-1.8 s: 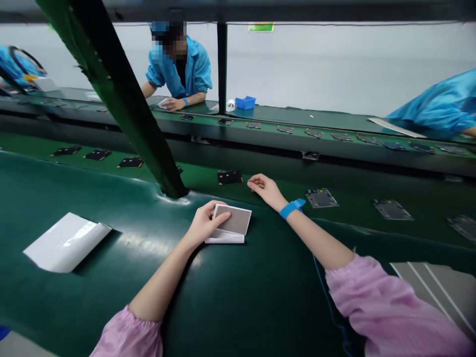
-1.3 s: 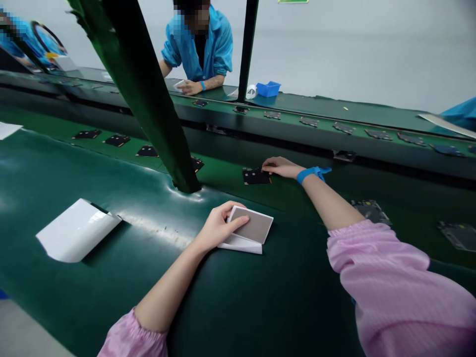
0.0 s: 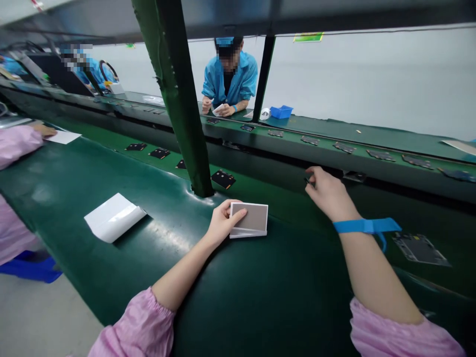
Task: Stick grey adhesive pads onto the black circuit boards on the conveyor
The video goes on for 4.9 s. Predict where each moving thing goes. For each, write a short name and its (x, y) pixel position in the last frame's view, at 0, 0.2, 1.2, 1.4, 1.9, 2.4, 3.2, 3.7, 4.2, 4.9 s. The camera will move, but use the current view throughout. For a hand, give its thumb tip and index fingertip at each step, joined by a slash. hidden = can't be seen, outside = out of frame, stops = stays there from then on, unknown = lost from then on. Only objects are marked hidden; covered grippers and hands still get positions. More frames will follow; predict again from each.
black circuit board: (309, 179) (315, 185) (364, 238) (364, 238) (364, 238) (364, 238) (364, 238) (364, 238) (364, 238) hidden
right hand: (303, 186)/(301, 175) (269, 197)/(267, 198) (249, 206)/(253, 211) (248, 206)/(255, 213) (250, 204)/(254, 209) (258, 202)/(263, 207) (280, 195)/(284, 201) (267, 196)/(269, 201) (257, 207)/(262, 212) (262, 182)/(263, 187)

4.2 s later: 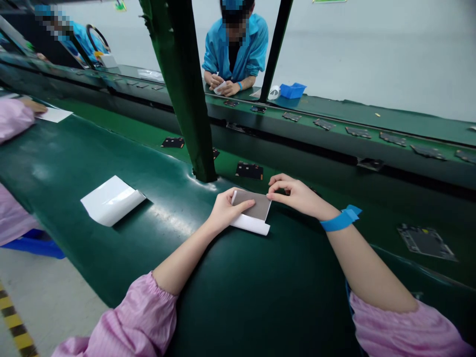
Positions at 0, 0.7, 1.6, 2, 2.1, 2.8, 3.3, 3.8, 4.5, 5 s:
left hand: (255, 202)/(249, 198) (255, 202)/(248, 199) (254, 200)/(248, 197) (254, 199)/(247, 197) (254, 199)/(247, 197) (254, 201)/(249, 198) (249, 195)/(244, 193) stops
right hand: (265, 195)/(269, 200) (269, 168)/(269, 174) (260, 193)/(265, 198) (262, 184)/(266, 190) (261, 173)/(264, 178) (255, 167)/(256, 169) (255, 177)/(257, 183) (252, 181)/(258, 186) (238, 161)/(242, 164) (246, 165)/(248, 168)

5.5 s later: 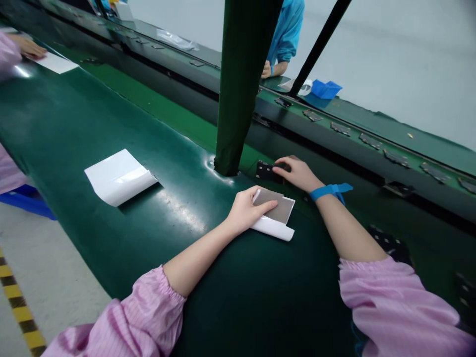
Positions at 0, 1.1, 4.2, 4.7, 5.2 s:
sheet of grey adhesive pads: (273, 211) (270, 210) (278, 225) (306, 253) (307, 255)
black circuit board: (270, 173) outside stops
left hand: (276, 202)/(271, 197) (275, 200)/(268, 195) (288, 221)/(275, 209) (322, 255)/(295, 229) (318, 251)/(297, 228)
right hand: (272, 169)/(272, 164) (324, 210)/(327, 176) (291, 262)/(311, 217) (322, 258)/(314, 238) (326, 256)/(318, 241)

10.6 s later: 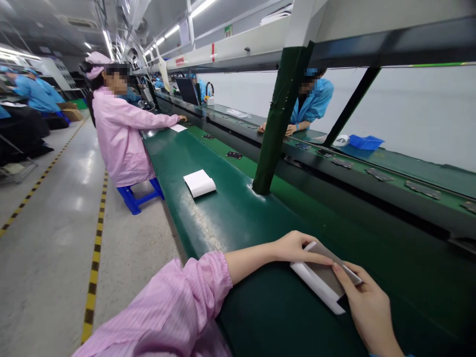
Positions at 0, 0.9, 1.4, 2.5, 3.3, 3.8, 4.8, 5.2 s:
right hand: (331, 263)/(334, 267) (337, 260)/(331, 264) (336, 261)/(331, 264) (337, 261)/(331, 264) (337, 262)/(332, 264) (337, 261)/(332, 264) (337, 261)/(332, 264) (342, 262)/(338, 264)

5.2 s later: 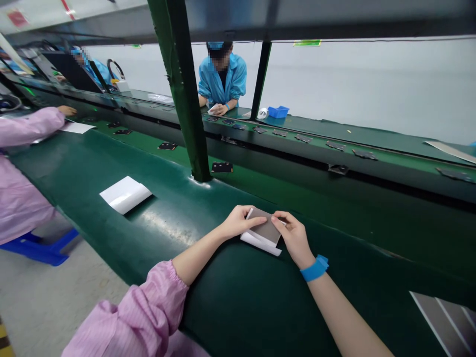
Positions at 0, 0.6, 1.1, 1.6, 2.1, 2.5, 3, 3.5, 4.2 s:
sheet of grey adhesive pads: (263, 230) (262, 230) (260, 224) (238, 206) (239, 208) (238, 207) (237, 207) (238, 207) (237, 203)
black circuit board: (222, 168) (222, 168) (222, 168) (222, 168) (222, 168) (236, 167) (234, 165) (257, 173) (257, 173)
left hand: (268, 220)/(261, 222) (268, 221)/(258, 223) (263, 213)/(258, 217) (240, 197)/(238, 202) (240, 198)/(239, 203) (241, 198)/(239, 203) (241, 198)/(240, 202) (240, 199)/(239, 203) (238, 193)/(237, 197)
right hand: (271, 216)/(272, 218) (271, 217)/(272, 221) (266, 209)/(271, 217) (248, 168)/(254, 172) (255, 173)/(258, 177) (261, 176)/(264, 172) (252, 185)/(263, 174) (294, 176)/(301, 180) (238, 179)/(244, 187)

